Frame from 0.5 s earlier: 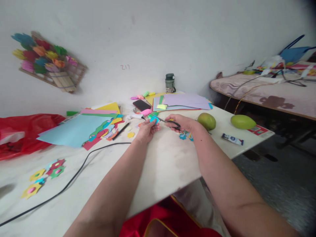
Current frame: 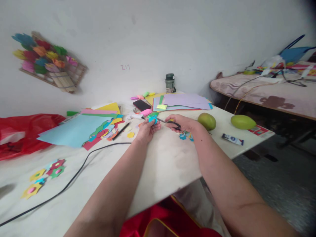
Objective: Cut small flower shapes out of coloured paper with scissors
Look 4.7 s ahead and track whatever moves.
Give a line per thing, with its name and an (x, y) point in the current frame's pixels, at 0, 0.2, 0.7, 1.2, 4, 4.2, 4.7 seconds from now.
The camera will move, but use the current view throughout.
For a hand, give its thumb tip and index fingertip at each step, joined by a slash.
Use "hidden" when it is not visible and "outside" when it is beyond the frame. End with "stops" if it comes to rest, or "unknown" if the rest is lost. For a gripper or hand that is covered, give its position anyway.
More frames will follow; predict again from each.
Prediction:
black-handled scissors: hidden hidden (166, 123) (166, 123) (173, 121) (173, 118) (171, 115)
blue paper circle: (153, 119) (153, 119) (154, 119) (154, 119) (157, 121) (160, 122) (135, 128)
left hand: (155, 120)/(156, 120) (155, 120)/(156, 120) (157, 120)/(157, 121) (157, 120)/(157, 121) (157, 120)/(158, 121) (161, 121)/(160, 123) (138, 125)/(136, 126)

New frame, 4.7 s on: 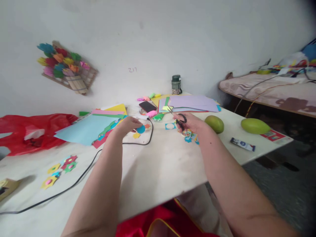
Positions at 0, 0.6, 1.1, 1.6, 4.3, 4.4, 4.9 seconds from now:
black-handled scissors: (177, 117) (183, 111) (191, 104) (195, 103) (151, 115) (150, 115) (153, 117)
blue paper circle: (141, 129) (140, 139) stops
pile of coloured paper scraps: (190, 136) (190, 136) (190, 136) (193, 132) (197, 133) stops
left hand: (144, 126)/(142, 126) (141, 135)/(142, 132) (175, 133)/(171, 128) (187, 130)/(185, 126) (125, 127)/(125, 126) (124, 129)/(124, 128) (132, 130)/(132, 131)
right hand: (173, 114)/(175, 120) (180, 105)/(179, 111) (188, 100)/(188, 105) (192, 97)/(191, 104) (146, 117)/(148, 116) (147, 118)/(148, 117) (150, 121)/(153, 119)

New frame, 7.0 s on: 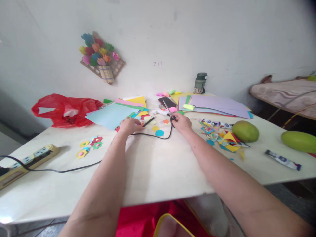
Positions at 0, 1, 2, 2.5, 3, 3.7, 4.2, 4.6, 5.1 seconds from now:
black-handled scissors: (171, 115) (171, 115) (173, 114) (182, 108) (187, 113) (191, 121) (190, 122) stops
small orange paper piece: hidden (136, 118) (162, 119) (173, 116) stops
left hand: (144, 128)/(141, 125) (134, 116)/(133, 117) (162, 121)/(158, 112) (177, 117)/(173, 119) (178, 114)/(175, 117) (179, 115)/(179, 115) stops
right hand: (172, 120)/(172, 116) (172, 120)/(172, 116) (169, 117)/(171, 114) (176, 113)/(180, 108) (182, 115)/(185, 116) (185, 123)/(189, 126) stops

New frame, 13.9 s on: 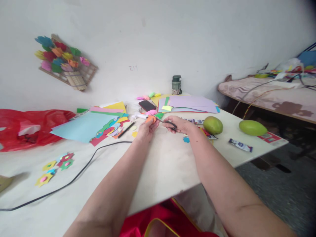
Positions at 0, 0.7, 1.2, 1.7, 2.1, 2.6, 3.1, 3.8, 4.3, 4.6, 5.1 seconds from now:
right hand: (162, 122)/(166, 124) (163, 122)/(164, 124) (163, 123)/(163, 122) (163, 124)/(163, 124) (162, 124)/(162, 123) (161, 124)/(161, 122) (163, 123)/(162, 121) stops

